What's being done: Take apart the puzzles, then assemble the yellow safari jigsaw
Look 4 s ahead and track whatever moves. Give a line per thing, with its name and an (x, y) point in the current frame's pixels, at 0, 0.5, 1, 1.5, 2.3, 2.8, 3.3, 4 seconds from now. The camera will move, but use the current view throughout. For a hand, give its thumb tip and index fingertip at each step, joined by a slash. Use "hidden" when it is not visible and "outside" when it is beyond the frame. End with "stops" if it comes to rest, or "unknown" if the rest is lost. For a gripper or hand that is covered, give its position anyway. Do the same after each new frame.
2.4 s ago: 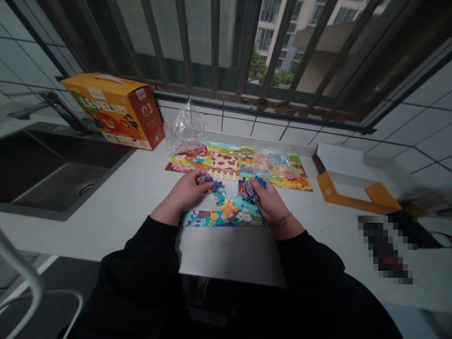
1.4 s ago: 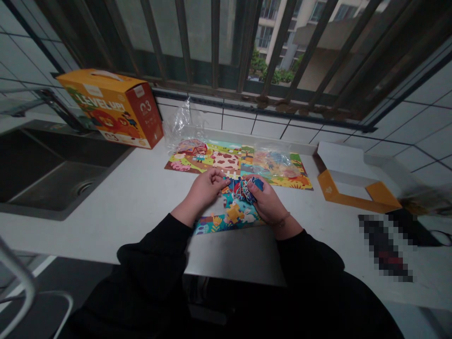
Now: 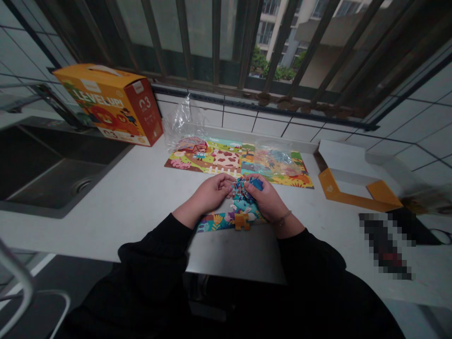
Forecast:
stack of blue puzzle pieces: (246, 188) (256, 182) (255, 184) (247, 187) (243, 188) (241, 188) (246, 188) (251, 185)
left hand: (233, 188)/(235, 183) (236, 233)/(242, 215) (239, 212)/(237, 210) (230, 191)/(232, 189) (235, 176)/(234, 174) (236, 174)/(239, 170) (240, 176)/(240, 172) (177, 224)/(175, 227)
right hand: (242, 184)/(246, 180) (253, 173)/(258, 173) (251, 175)/(255, 175) (248, 179)/(247, 177) (230, 202)/(239, 178) (232, 201)/(235, 175) (236, 195)/(239, 175) (239, 192)/(247, 175)

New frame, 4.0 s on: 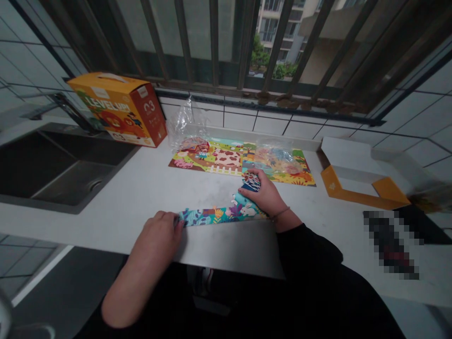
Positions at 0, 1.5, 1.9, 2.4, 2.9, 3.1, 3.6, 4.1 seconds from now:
blue ocean jigsaw section: (226, 213) (238, 212) (241, 212) (242, 213) (247, 211) stops
left hand: (180, 220)/(179, 223) (225, 224)/(224, 205) (228, 228)/(219, 213) (225, 227)/(219, 216) (228, 192)/(221, 191) (243, 191)/(235, 185) (243, 186)/(240, 182) (242, 173)/(240, 183)
right hand: (239, 190)/(247, 173) (241, 187)/(250, 172) (241, 188)/(249, 172) (241, 187)/(250, 172) (247, 185)/(250, 167) (248, 183)/(251, 168) (258, 171)/(261, 168) (267, 166)/(258, 167)

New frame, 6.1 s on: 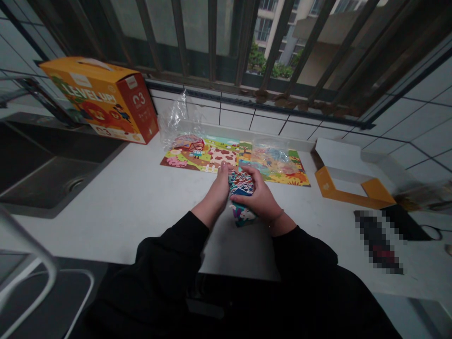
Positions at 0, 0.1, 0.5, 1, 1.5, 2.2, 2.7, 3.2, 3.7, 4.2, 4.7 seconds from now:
stack of blue puzzle pieces: (241, 184) (239, 185) (239, 188) (245, 184) (265, 174) (242, 191) (244, 190) (258, 176) (248, 188) (247, 189) (254, 180)
blue ocean jigsaw section: (243, 216) (243, 216) (243, 216) (243, 216) (245, 207) (230, 203) (232, 203) (240, 204) (239, 205) (240, 207) (245, 206)
left hand: (226, 159)/(237, 167) (227, 159)/(238, 167) (227, 160)/(236, 168) (236, 166)/(237, 168) (246, 232)/(251, 220) (214, 199)/(213, 202) (222, 196)/(216, 190) (233, 198)/(229, 194) (231, 206)/(219, 203) (231, 204)/(225, 202) (237, 195)/(231, 193)
right hand: (230, 199)/(240, 168) (227, 203)/(237, 169) (226, 209)/(234, 171) (234, 195)/(244, 172) (250, 176)/(266, 163) (235, 204)/(234, 183) (240, 197)/(238, 179) (263, 172)/(259, 166) (249, 186)/(245, 176) (249, 185)/(244, 178) (261, 173)/(255, 170)

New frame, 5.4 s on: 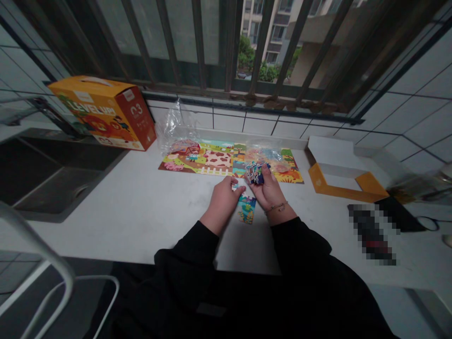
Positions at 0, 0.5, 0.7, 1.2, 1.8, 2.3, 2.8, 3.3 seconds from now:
left hand: (242, 189)/(236, 184) (245, 200)/(239, 190) (241, 199)/(236, 190) (239, 210)/(234, 196) (254, 212)/(249, 200) (249, 211)/(245, 194) (253, 209)/(247, 200) (252, 216)/(245, 198)
right hand: (263, 164)/(260, 166) (260, 164)/(259, 166) (260, 165)/(259, 166) (259, 166)/(257, 165) (275, 161)/(270, 162) (273, 161)/(269, 162) (272, 161)/(268, 162) (269, 162)/(266, 162)

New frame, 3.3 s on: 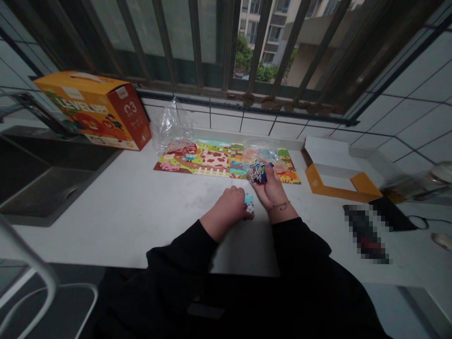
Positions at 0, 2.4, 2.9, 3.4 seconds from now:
stack of blue puzzle pieces: (258, 172) (233, 186) (230, 191) (249, 182)
right hand: (267, 162)/(264, 163) (224, 206)/(229, 174) (220, 210)/(223, 179) (237, 192)/(243, 174)

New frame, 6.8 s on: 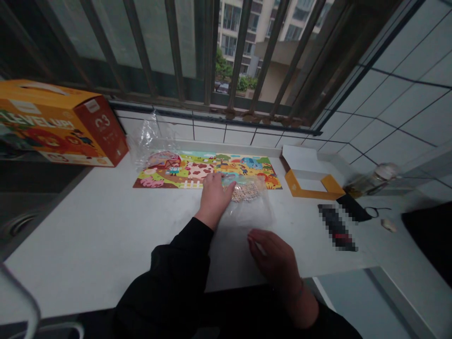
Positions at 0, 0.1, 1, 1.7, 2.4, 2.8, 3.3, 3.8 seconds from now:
stack of blue puzzle pieces: (242, 190) (241, 190) (259, 182) (291, 163) stops
clear plastic bag: (247, 205) (247, 206) (264, 173) (292, 158) (293, 161) stops
yellow safari jigsaw: (247, 170) (247, 170) (247, 170) (247, 170) (244, 171) (246, 172) (253, 188) (254, 221)
left hand: (232, 184)/(225, 178) (230, 182)/(219, 177) (231, 175)/(230, 178) (241, 181)/(237, 189) (229, 185)/(229, 188) (203, 188)/(207, 180) (202, 187)/(206, 180) (200, 189)/(202, 192)
right hand: (252, 239)/(249, 229) (256, 242)/(260, 235) (285, 159)/(282, 160) (311, 148)/(306, 146) (263, 174)/(264, 171) (240, 189)/(239, 177) (246, 210)/(244, 195) (248, 258)/(242, 235)

